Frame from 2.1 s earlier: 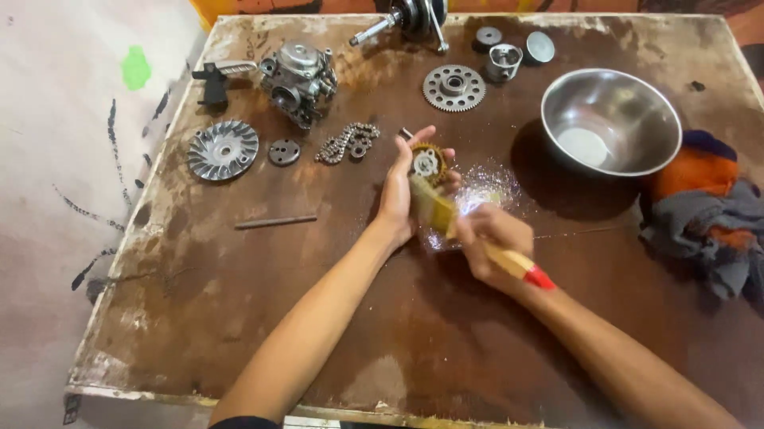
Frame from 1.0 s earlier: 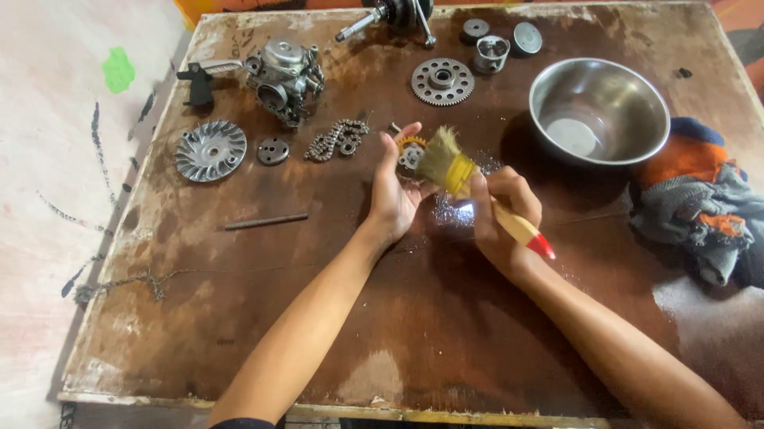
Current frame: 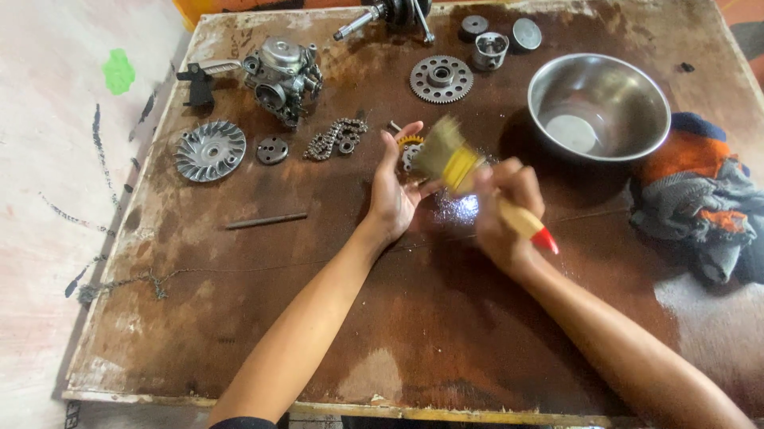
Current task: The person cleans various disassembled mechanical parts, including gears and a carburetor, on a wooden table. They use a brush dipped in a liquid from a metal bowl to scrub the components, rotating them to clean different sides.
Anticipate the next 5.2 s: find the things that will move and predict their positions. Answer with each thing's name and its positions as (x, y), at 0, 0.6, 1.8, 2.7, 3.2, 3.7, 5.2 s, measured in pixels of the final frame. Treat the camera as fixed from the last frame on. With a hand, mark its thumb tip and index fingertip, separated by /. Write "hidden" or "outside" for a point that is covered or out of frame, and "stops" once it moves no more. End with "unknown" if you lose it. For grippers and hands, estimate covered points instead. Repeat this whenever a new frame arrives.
wooden paintbrush with red tip: (483, 188) (465, 222) (475, 190) (477, 200) (466, 214) (465, 216) (472, 204)
right hand: (483, 174)/(490, 184) (458, 210)/(470, 225) (471, 177)/(475, 192) (471, 187)/(469, 200) (456, 196)/(468, 210) (454, 201)/(471, 213) (464, 192)/(482, 199)

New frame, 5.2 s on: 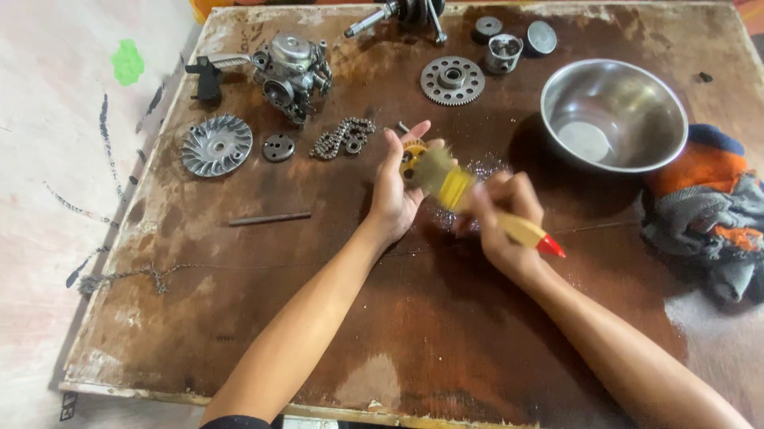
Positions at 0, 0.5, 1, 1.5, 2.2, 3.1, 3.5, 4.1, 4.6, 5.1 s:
wooden paintbrush with red tip: (482, 205) (491, 190) (489, 192) (497, 188) (484, 217) (498, 189) (472, 219) (483, 206) (713, 100) (685, 90)
small yellow gear with metal hub: (414, 160) (419, 168) (415, 166) (414, 165) (413, 165) (416, 165) (412, 163) (415, 164) (430, 171) (438, 169)
left hand: (386, 134)/(427, 123) (387, 134)/(432, 126) (384, 135)/(428, 126) (381, 137)/(423, 128) (379, 136)/(426, 131) (383, 135)/(428, 127) (381, 134)/(428, 128) (383, 134)/(432, 130) (402, 138)/(435, 147) (413, 146)/(442, 146)
right hand: (475, 192)/(493, 200) (484, 177)/(496, 183) (484, 178)/(495, 186) (491, 172)/(506, 181) (472, 203)/(489, 211) (491, 174)/(503, 180) (463, 202)/(479, 208) (478, 196)/(493, 201) (697, 77)/(712, 97) (674, 63)/(689, 78)

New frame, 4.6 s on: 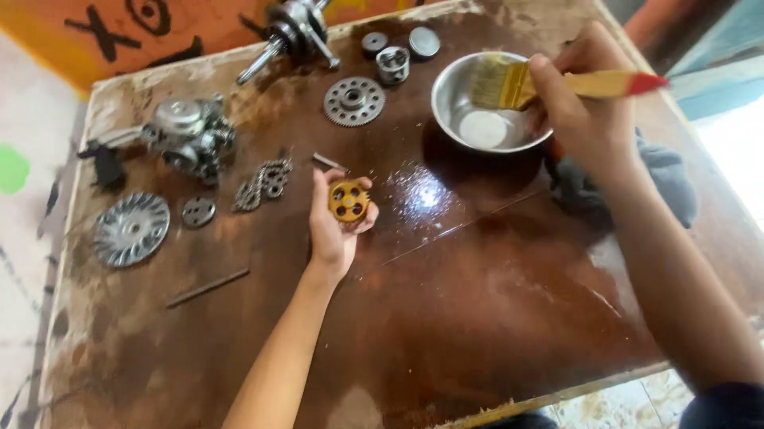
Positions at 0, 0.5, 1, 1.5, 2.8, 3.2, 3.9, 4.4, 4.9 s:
wooden paintbrush with red tip: (559, 85) (537, 78) (414, 191) (413, 194) (411, 196) (415, 216) stops
small yellow gear with metal hub: (349, 200) (357, 195) (350, 191) (347, 195) (347, 194) (342, 193) (337, 191) (341, 189) (344, 183)
left hand: (312, 176)/(347, 176) (326, 179)/(355, 172) (313, 177)/(349, 164) (316, 175)/(348, 158) (316, 175)/(347, 155) (307, 176)/(342, 155) (296, 178)/(332, 154) (297, 177)/(343, 159) (320, 175)/(344, 152)
right hand: (539, 68)/(558, 82) (521, 57)/(538, 68) (398, 192)/(414, 199) (399, 190)/(410, 192) (398, 197)/(413, 199) (404, 197)/(420, 198) (397, 203)/(413, 206) (400, 203)/(415, 208) (403, 201)/(418, 206)

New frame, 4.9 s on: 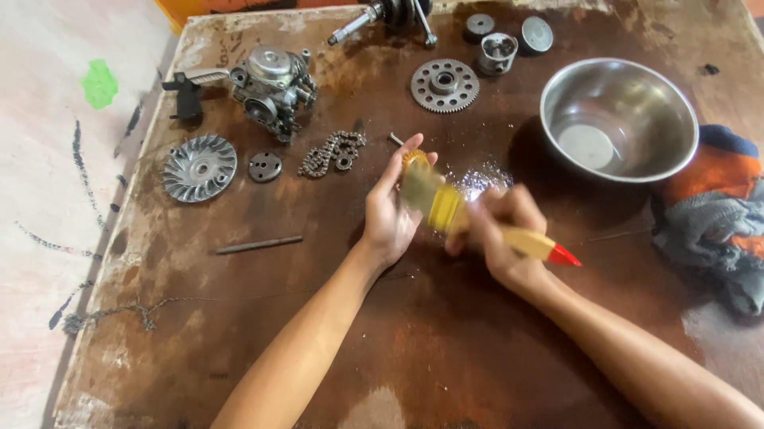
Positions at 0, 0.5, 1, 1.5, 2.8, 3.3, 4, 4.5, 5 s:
wooden paintbrush with red tip: (482, 224) (482, 231) (492, 219) (475, 229) (464, 240) (509, 207) (574, 29) (452, 52) (314, 86)
small yellow gear with metal hub: (415, 169) (411, 181) (411, 177) (404, 180) (422, 180) (421, 171) hidden hidden (517, 82)
metal carburetor: (273, 89) (273, 89) (273, 89) (273, 89) (273, 89) (273, 89) (273, 89) (273, 89) (260, 103)
left hand: (393, 155)/(422, 136) (401, 151)/(408, 147) (404, 153)/(404, 142) (365, 152)/(403, 146) (394, 156)/(413, 150) (400, 151)/(410, 155) (549, 75)/(535, 70) (424, 100)/(431, 72) (280, 127)/(229, 93)
right hand: (480, 203)/(495, 212) (484, 207)/(504, 213) (486, 195)/(503, 204) (466, 209)/(480, 215) (452, 222)/(466, 230) (493, 184)/(515, 201) (562, 55)/(543, 22) (460, 61)/(430, 36) (279, 110)/(292, 65)

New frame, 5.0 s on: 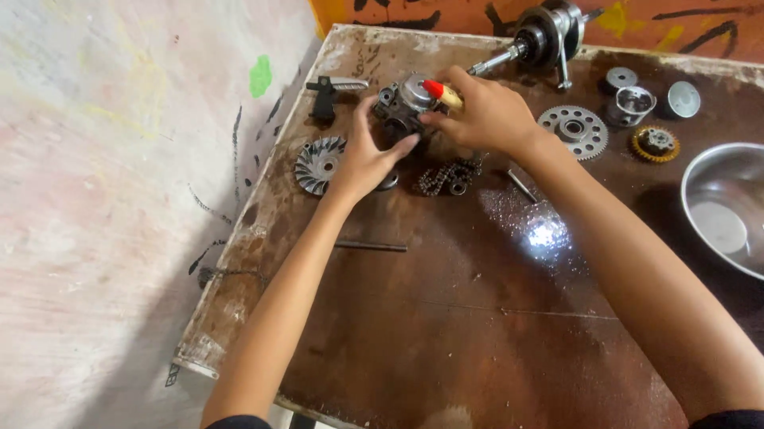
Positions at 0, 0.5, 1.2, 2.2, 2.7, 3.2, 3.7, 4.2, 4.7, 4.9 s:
wooden paintbrush with red tip: (460, 105) (445, 98) (583, 172) outside outside (699, 232) (710, 241) (710, 216) (707, 224) (699, 230)
metal carburetor: (408, 112) (412, 113) (539, 179) (555, 212) (559, 209) (564, 208) (560, 211) stops
left hand: (413, 134)/(374, 93) (431, 145)/(402, 88) (537, 229)/(528, 148) (531, 255)/(546, 160) (541, 244)/(521, 161) (547, 242)/(524, 167) (546, 239)/(520, 166) (545, 240)/(516, 163) stops
right hand: (423, 122)/(442, 81) (408, 126)/(449, 90) (536, 193)/(602, 188) outside outside (693, 220)/(693, 239) (716, 209)/(717, 233) (705, 187)/(713, 210) (684, 204)/(690, 223) (687, 205)/(694, 223)

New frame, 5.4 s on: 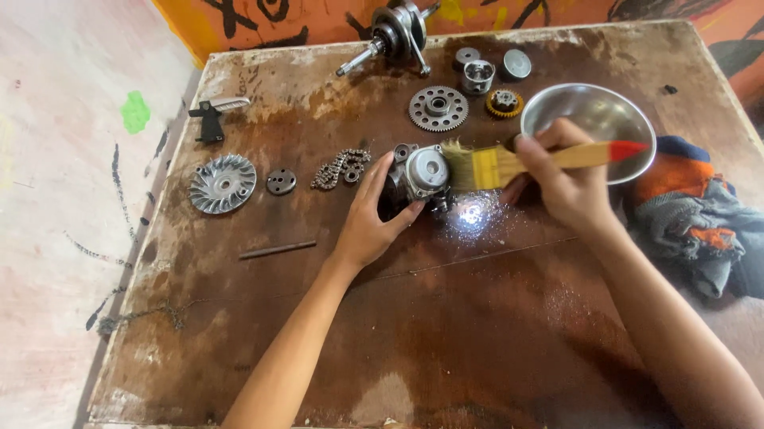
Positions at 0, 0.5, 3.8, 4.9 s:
wooden paintbrush with red tip: (535, 162) (528, 153) (504, 176) (545, 145)
right hand: (518, 143)/(529, 159) (504, 145)/(517, 158) (481, 156)/(498, 176) (545, 114)/(552, 135)

